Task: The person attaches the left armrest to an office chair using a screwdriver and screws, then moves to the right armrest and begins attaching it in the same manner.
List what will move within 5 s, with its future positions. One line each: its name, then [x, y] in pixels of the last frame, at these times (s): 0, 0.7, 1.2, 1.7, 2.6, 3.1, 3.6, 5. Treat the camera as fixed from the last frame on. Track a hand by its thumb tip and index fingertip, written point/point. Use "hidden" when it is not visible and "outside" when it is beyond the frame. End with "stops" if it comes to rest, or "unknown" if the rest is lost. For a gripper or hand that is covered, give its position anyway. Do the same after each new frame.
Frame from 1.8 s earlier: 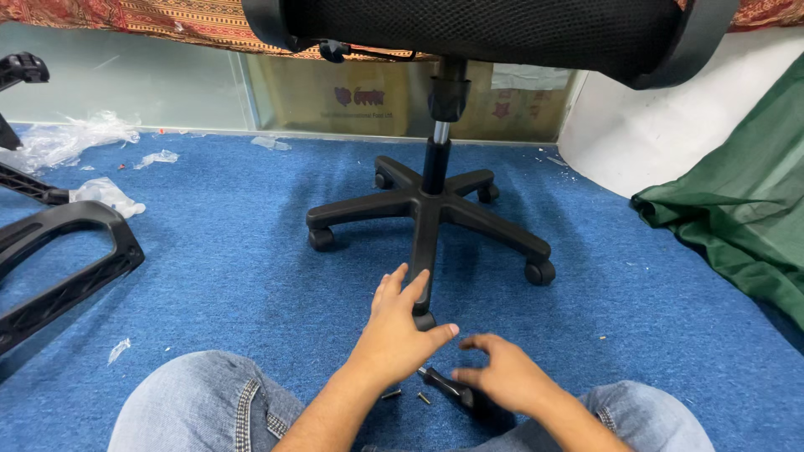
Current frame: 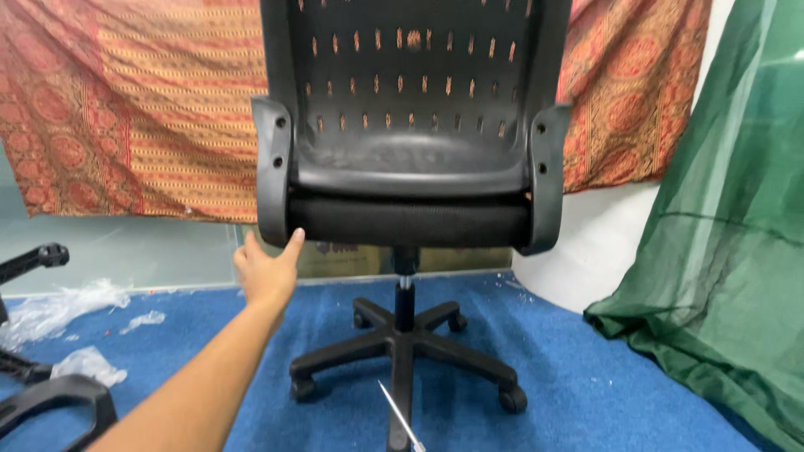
black-handled screwdriver: hidden hidden [471, 290] [417, 172] [414, 122] [412, 123] [416, 121] [407, 110]
black office chair: [410, 188] [416, 184] [415, 186] [410, 169] [415, 178] stops
left hand: [300, 237]/[258, 236] [322, 203]/[299, 192] [346, 132]/[346, 149] [340, 132]/[347, 156] [333, 132]/[349, 160] [338, 130]/[351, 158] stops

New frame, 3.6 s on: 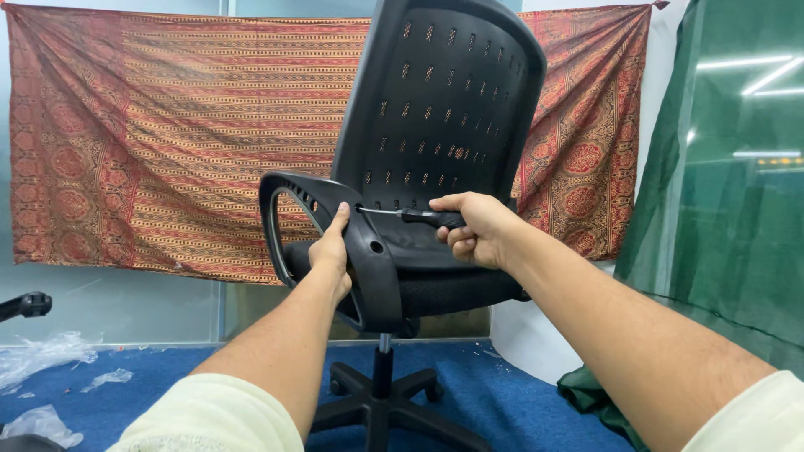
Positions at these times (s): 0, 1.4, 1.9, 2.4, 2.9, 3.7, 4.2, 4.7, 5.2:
black-handled screwdriver: [416, 216] [411, 207] [414, 211] [410, 209] [405, 203] [406, 207] [398, 208] stops
black office chair: [404, 236] [404, 237] [406, 237] [404, 235] [408, 232] [394, 230] [386, 230] [382, 228] [380, 234]
left hand: [344, 204]/[351, 227] [345, 203]/[352, 225] [346, 204]/[349, 227] [346, 204]/[349, 227] [349, 201]/[349, 225] [350, 202]/[348, 228] [343, 207]/[349, 221] [343, 223]/[349, 229] [333, 229]/[343, 232]
right hand: [435, 201]/[441, 216] [427, 193]/[434, 205] [430, 193]/[437, 208] [421, 193]/[429, 208] [411, 187]/[414, 200] [416, 190]/[421, 204] [414, 191]/[420, 207] [413, 188]/[417, 207] [413, 195]/[416, 216]

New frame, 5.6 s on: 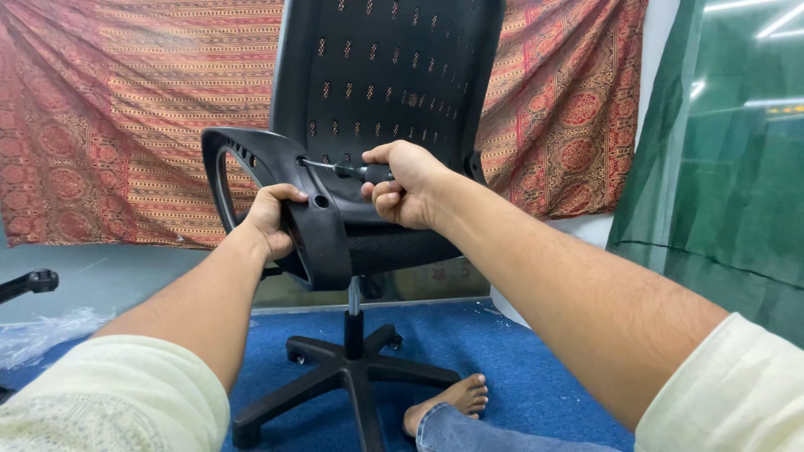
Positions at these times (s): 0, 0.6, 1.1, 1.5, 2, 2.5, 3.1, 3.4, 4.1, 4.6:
black-handled screwdriver: [356, 172] [339, 157] [317, 170] [329, 151] [337, 144] [349, 147] [338, 141] [328, 150] [342, 148] [324, 146]
left hand: [303, 194]/[318, 194] [302, 179]/[313, 183] stops
right hand: [368, 153]/[372, 176] [347, 136]/[349, 156] [327, 168]/[332, 194] [329, 139]/[343, 155] [349, 148]/[350, 139] [352, 127]/[362, 146] [345, 139]/[359, 126] [335, 136]/[338, 136] [346, 136]/[370, 151] [329, 128]/[335, 117]

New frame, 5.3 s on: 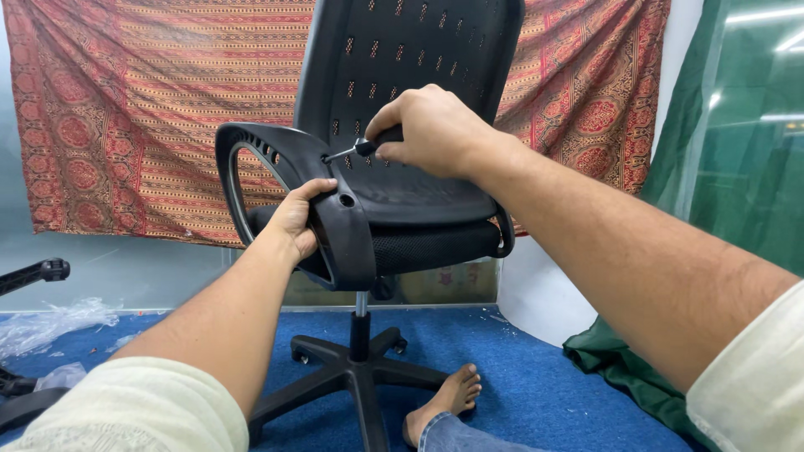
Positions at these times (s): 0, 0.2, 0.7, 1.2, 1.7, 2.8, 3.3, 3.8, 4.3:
black-handled screwdriver: [369, 146] [365, 152] [381, 156] [356, 155] [362, 146] [361, 150] [357, 153] [366, 154] [364, 151]
right hand: [377, 154]/[371, 133] [366, 134]/[373, 100] [387, 136]/[402, 157] [354, 132]/[367, 131] [370, 114]/[390, 133] [367, 126]/[395, 144] [363, 135]/[374, 113] [372, 131]/[395, 141] [372, 141]/[385, 104]

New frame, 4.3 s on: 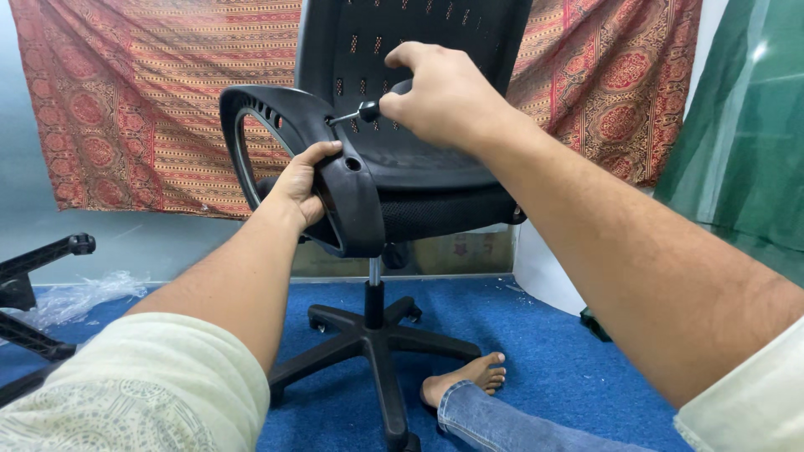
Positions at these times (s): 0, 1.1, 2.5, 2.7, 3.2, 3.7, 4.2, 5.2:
black-handled screwdriver: [372, 110] [372, 108] [380, 113] [373, 115] [381, 107] [376, 107] [384, 111] [389, 107]
right hand: [380, 99]/[393, 58] [378, 79]/[403, 76] [391, 117]/[397, 96] [386, 107]/[393, 87] [387, 70]/[407, 103] [385, 112]/[385, 81] [393, 79]/[419, 100] [403, 78]/[428, 76]

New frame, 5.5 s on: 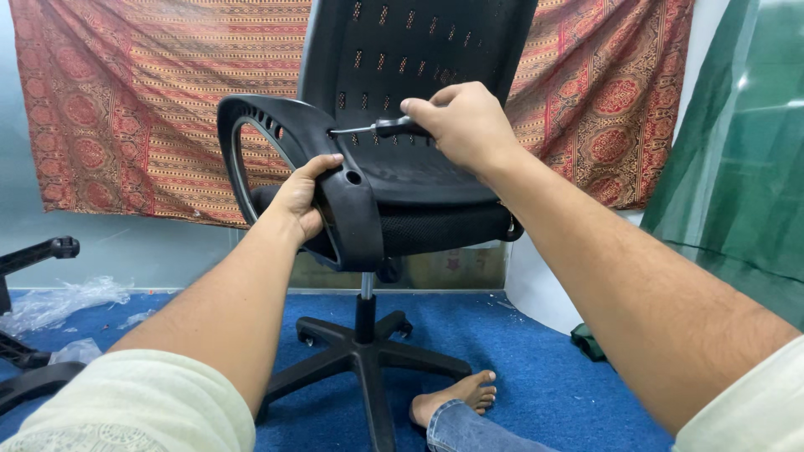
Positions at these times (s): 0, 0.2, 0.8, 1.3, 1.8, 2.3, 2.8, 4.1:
black-handled screwdriver: [389, 127] [385, 122] [383, 129] [374, 126] [370, 127] [378, 128] [379, 128] [384, 134]
right hand: [404, 103]/[425, 123] [399, 131]/[404, 97] [386, 115]/[402, 113] [384, 108]/[403, 70] [380, 129]/[385, 108] [390, 122]/[404, 102] [393, 131]/[395, 108] [400, 129]/[408, 95]

